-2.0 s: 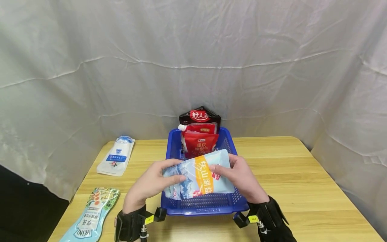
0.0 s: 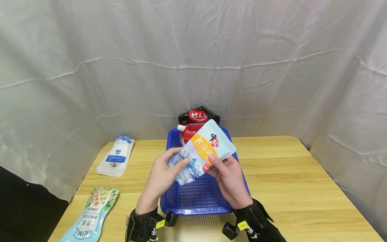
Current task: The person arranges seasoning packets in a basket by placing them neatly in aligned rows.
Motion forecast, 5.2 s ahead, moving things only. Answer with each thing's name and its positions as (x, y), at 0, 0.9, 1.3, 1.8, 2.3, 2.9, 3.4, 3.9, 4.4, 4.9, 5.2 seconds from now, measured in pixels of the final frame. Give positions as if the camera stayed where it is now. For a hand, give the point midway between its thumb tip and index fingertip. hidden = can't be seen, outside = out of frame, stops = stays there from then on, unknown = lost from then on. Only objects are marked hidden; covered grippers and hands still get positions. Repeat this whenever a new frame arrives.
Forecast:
light blue salt pouch with orange band: (202, 152) (202, 155) (201, 158) (200, 164) (198, 168) (198, 172) (196, 175) (198, 167) (200, 163) (199, 165) (199, 165)
left hand: (189, 155) (189, 156) (189, 156) (191, 159) (191, 159) (191, 163) (190, 165) (175, 156) (164, 158) (168, 164) (168, 164)
right hand: (213, 150) (212, 154) (209, 157) (207, 159) (206, 162) (207, 161) (205, 161) (203, 154) (204, 149) (202, 152) (202, 152)

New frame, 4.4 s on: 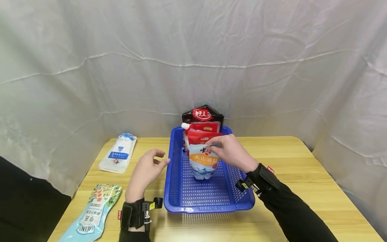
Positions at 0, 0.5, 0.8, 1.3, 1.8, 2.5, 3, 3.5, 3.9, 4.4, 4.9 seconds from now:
right hand: (208, 148) (206, 151) (205, 151) (211, 147) (232, 143) (240, 155) stops

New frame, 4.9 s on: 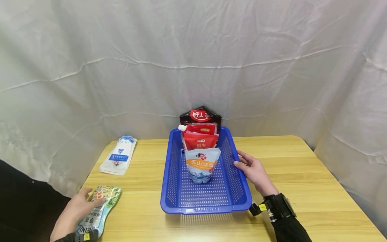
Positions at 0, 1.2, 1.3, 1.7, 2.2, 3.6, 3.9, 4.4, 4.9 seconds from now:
Heinz salad dressing pouch: (94, 214) (102, 213) (103, 212) (110, 206) (116, 194) (149, 170) (158, 170) (175, 171) (180, 170)
left hand: (99, 195) (106, 191) (107, 190) (107, 182) (107, 170) (133, 151) (144, 150) (162, 150) (168, 151)

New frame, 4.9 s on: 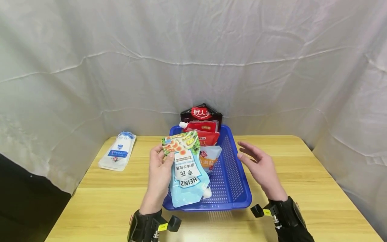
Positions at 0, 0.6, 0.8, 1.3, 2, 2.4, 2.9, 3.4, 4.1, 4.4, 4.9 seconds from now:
Heinz salad dressing pouch: (185, 167) (190, 167) (192, 167) (197, 168) (201, 171) (203, 178) (204, 182) (200, 171) (200, 163) (202, 165) (205, 173)
left hand: (169, 148) (173, 150) (175, 150) (180, 151) (182, 150) (188, 159) (190, 162) (182, 154) (179, 150) (182, 152) (188, 166)
right hand: (240, 148) (216, 162) (210, 165) (206, 169) (211, 169) (214, 174) (212, 177) (222, 158) (216, 164) (221, 162) (224, 165)

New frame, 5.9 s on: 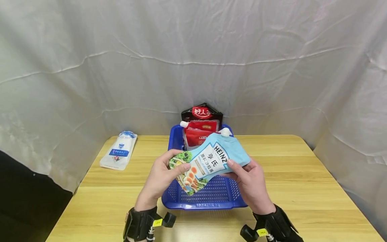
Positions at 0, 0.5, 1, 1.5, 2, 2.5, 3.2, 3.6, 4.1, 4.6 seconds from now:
Heinz salad dressing pouch: (207, 162) (209, 167) (209, 171) (204, 166) (201, 169) (202, 172) stops
left hand: (190, 160) (195, 167) (200, 166) (195, 166) (191, 166) (168, 160) (171, 167) (170, 166) (158, 148) (139, 141)
right hand: (229, 156) (228, 159) (227, 162) (218, 152) (210, 159) (207, 162) (208, 156) (217, 151) (242, 152) (241, 165)

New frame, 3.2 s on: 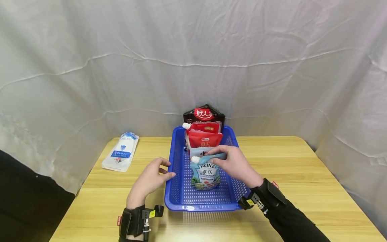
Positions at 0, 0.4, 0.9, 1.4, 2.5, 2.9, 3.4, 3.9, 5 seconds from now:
white salt pouch with blue band: (121, 152) (121, 152) (121, 152) (121, 152) (125, 153) (126, 153) (127, 154) (129, 157) (137, 155)
left hand: (173, 169) (172, 167) (161, 149) (141, 143) (123, 143) (126, 147) (126, 151) (128, 153) (130, 146)
right hand: (210, 158) (220, 152) (244, 153) (244, 167) stops

